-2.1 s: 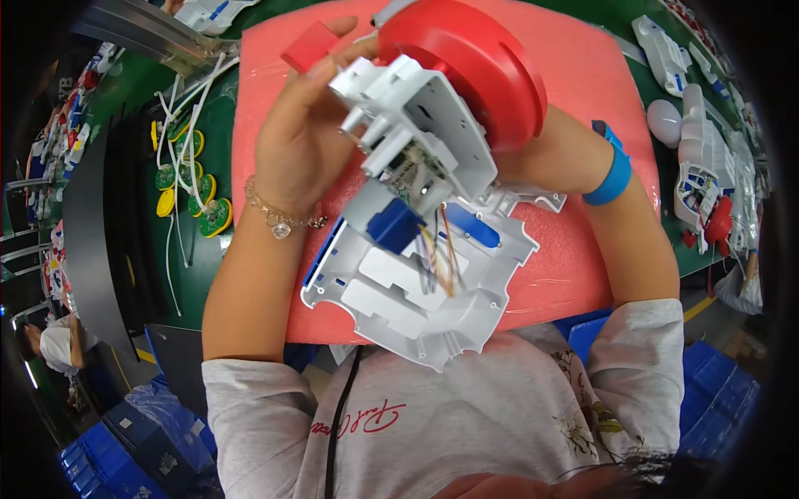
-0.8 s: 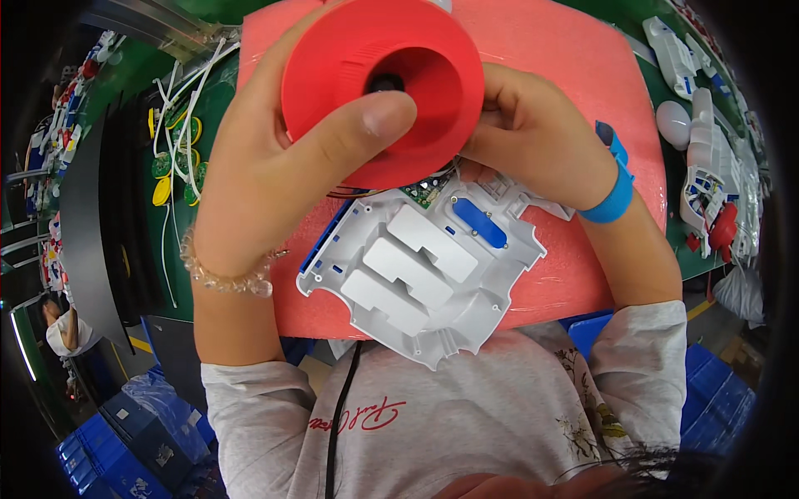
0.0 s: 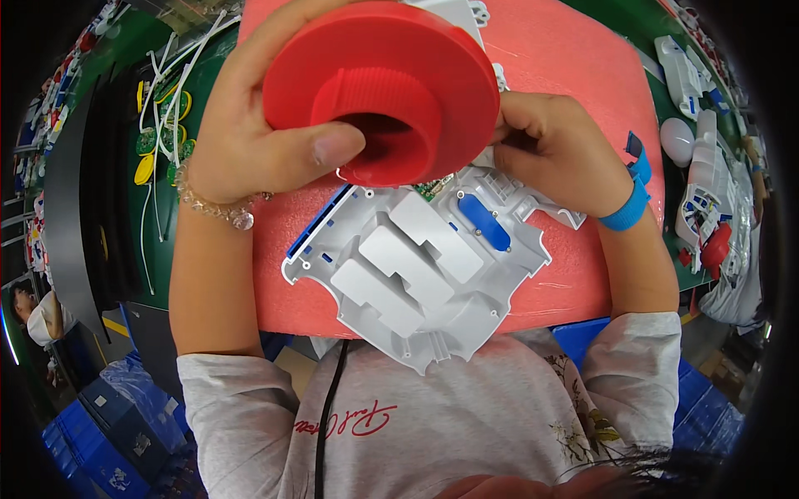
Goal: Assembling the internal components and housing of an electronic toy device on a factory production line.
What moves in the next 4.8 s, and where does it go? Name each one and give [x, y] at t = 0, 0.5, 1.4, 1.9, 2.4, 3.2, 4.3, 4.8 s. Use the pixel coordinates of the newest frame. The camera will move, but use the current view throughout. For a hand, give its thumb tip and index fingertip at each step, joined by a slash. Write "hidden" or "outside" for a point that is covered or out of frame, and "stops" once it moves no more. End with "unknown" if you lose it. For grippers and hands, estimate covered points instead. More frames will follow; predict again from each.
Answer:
white gearbox with red disc and bulb: [382, 91] [379, 103] hidden hidden [375, 95] [382, 83] [395, 76] [420, 106]
left hand: [416, 127]/outside [436, 101]/[368, 1] unknown

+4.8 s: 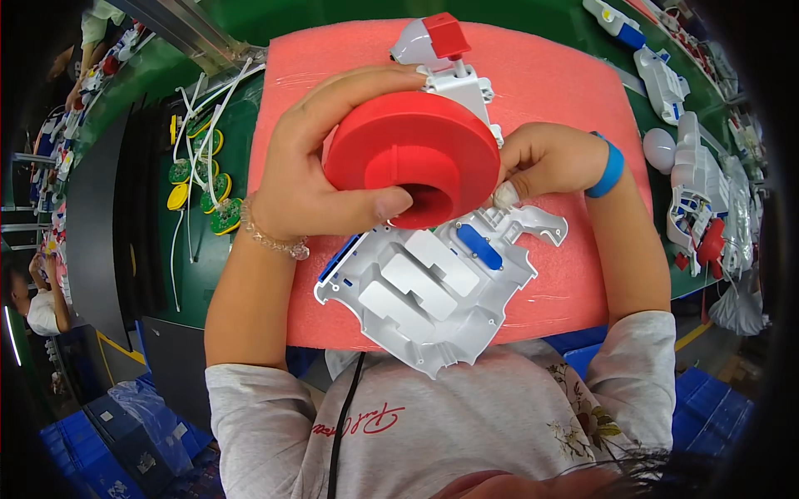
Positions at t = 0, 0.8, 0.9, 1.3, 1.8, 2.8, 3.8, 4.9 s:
white gearbox with red disc and bulb: [417, 150] [405, 135] [402, 134] [404, 135] [402, 135] [406, 138] [362, 136] [368, 141]
left hand: [410, 201]/[410, 77] [402, 170]/[396, 70] [403, 169]/[396, 69] [406, 174]/[400, 72] [408, 175]/[400, 72] [404, 182]/[403, 80] [350, 124]/[340, 78] [158, 127]/[157, 111]
right hand: [501, 201]/[479, 203] [478, 198]/[462, 192] [479, 194]/[461, 189] [479, 199]/[463, 195] [484, 201]/[466, 196] [484, 216]/[467, 201] [496, 201]/[467, 191] [534, 185]/[500, 163]

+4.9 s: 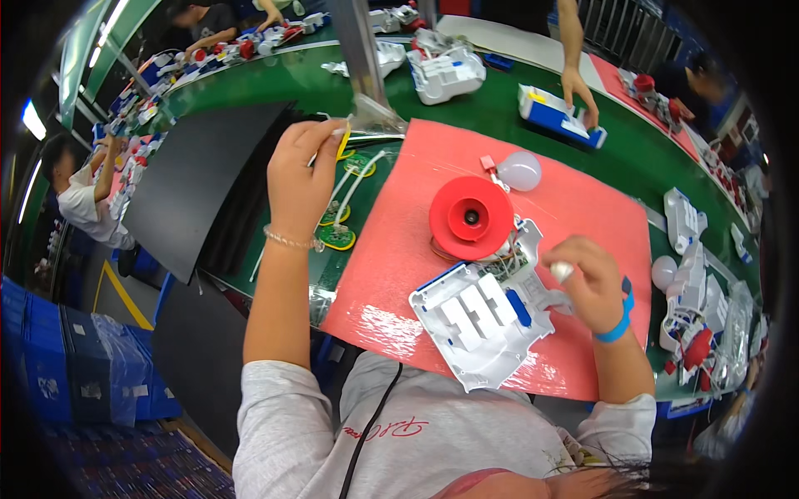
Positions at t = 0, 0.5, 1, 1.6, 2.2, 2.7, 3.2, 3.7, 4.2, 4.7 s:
round yellow circuit board with ribbon cable: [342, 140] [488, 146] [465, 154] [443, 175] [464, 183] [454, 155] [471, 179] [465, 166] [462, 159] [465, 174]
left hand: [341, 139]/[345, 129] [475, 169]/[512, 165] [476, 180]/[496, 158] [451, 203]/[453, 154] [457, 204]/[449, 150] [434, 159]/[418, 116] [425, 170]/[406, 122] [445, 168]/[427, 124] [435, 158]/[418, 114] [442, 179]/[425, 124]
right hand: [562, 270]/[545, 253] [548, 285]/[513, 290] [520, 290]/[508, 285] [506, 293]/[499, 286] [506, 290]/[493, 281] [479, 271]/[483, 261] [501, 296]/[503, 287] [493, 258]/[493, 249] stops

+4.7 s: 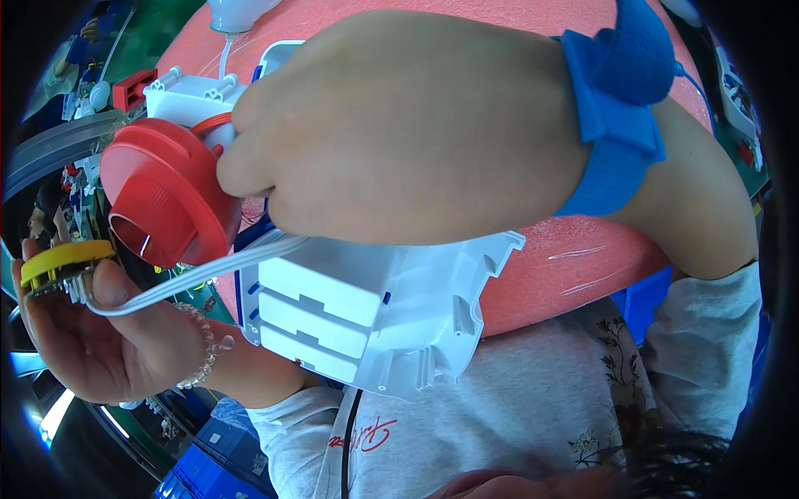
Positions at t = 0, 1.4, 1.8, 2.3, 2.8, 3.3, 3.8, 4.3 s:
white gearbox with red disc and bulb: [172, 181] [172, 181] [172, 181] [172, 181] [172, 181] [172, 181] [172, 181] [120, 150]
white and blue toy housing with circuit board: [368, 287] [368, 287] [368, 287] [368, 287] [368, 287] [368, 287] [340, 293] [271, 256]
round yellow circuit board with ribbon cable: [66, 264] [73, 232] [131, 219] [142, 199] [142, 190] [142, 230] [141, 226] [117, 222]
left hand: [90, 259]/[31, 284] [107, 228]/[46, 241] [138, 223]/[107, 209] [149, 206]/[113, 194] [153, 208]/[116, 195] [171, 222]/[108, 216] [170, 198]/[108, 202] [145, 174]/[69, 192]
right hand: [309, 159]/[298, 145] [354, 204]/[353, 184] [301, 205]/[308, 185] [315, 190]/[319, 176] [327, 200]/[334, 184] [355, 50]/[374, 32] [349, 144]/[359, 123] [401, 16]/[362, 31]

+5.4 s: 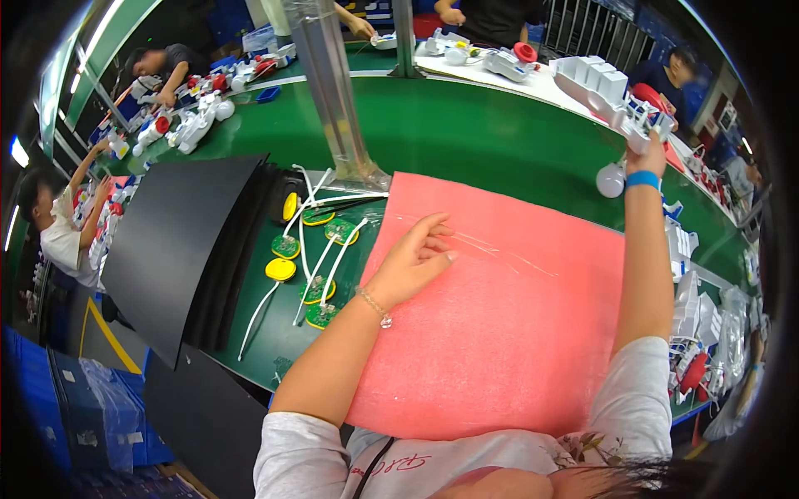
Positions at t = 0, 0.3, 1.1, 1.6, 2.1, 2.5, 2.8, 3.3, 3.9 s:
white gearbox with red disc and bulb: [648, 102] [611, 114] [543, 123] stops
white and blue toy housing with circuit board: [608, 100] [567, 105] [494, 131] stops
white toy assembly with red disc and bulb: [689, 334] [689, 334] [689, 334] [689, 334] [689, 334] [694, 316] [695, 305] [513, 315] [498, 372]
left hand: [453, 256]/[448, 215] [451, 262]/[450, 226] [453, 275]/[455, 247] [468, 314]/[479, 282] [456, 311]/[465, 281] [459, 309]/[467, 280] [463, 309]/[471, 279] [437, 256]/[445, 236] [475, 321]/[476, 302]
right hand: [651, 129]/[647, 125] [598, 127]/[606, 123] [527, 167]/[542, 146] [665, 338]/[685, 316] [649, 348]/[669, 336] [674, 348]/[685, 341] [684, 345]/[694, 340] [547, 370]/[548, 356] [592, 338]/[596, 271]

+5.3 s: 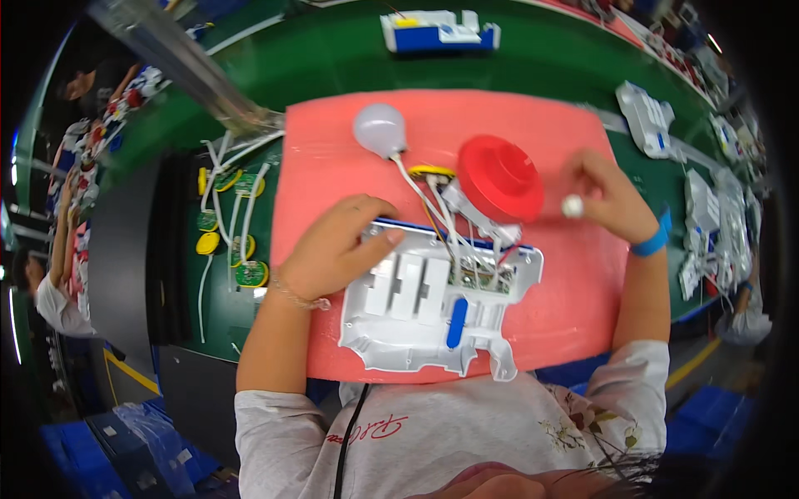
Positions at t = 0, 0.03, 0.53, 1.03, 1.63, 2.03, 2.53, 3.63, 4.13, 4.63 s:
white toy assembly with red disc and bulb: [439, 287] [437, 304] [432, 319] [410, 325] [481, 163] outside outside outside stops
white toy housing shell: [702, 207] [702, 207] [702, 207] [702, 207] [702, 207] [702, 207] [702, 207] [702, 207] [702, 207] [724, 186]
left hand: [395, 241]/[389, 223] [396, 242]/[391, 221] [403, 224]/[404, 216] [394, 206]/[400, 207] [310, 153]/[339, 146] [362, 167]/[375, 161] [382, 188]/[385, 179] [363, 212]/[369, 195] [357, 208]/[364, 193] [357, 208]/[362, 192]
right hand: [564, 222]/[559, 170] [570, 231]/[559, 188] [535, 272]/[521, 258] [524, 260]/[490, 228] [601, 189]/[565, 151] [614, 43]/[597, 30] [521, 15]/[534, 17] [560, 139]/[565, 149] [675, 199]/[692, 200] [710, 201]/[718, 195]

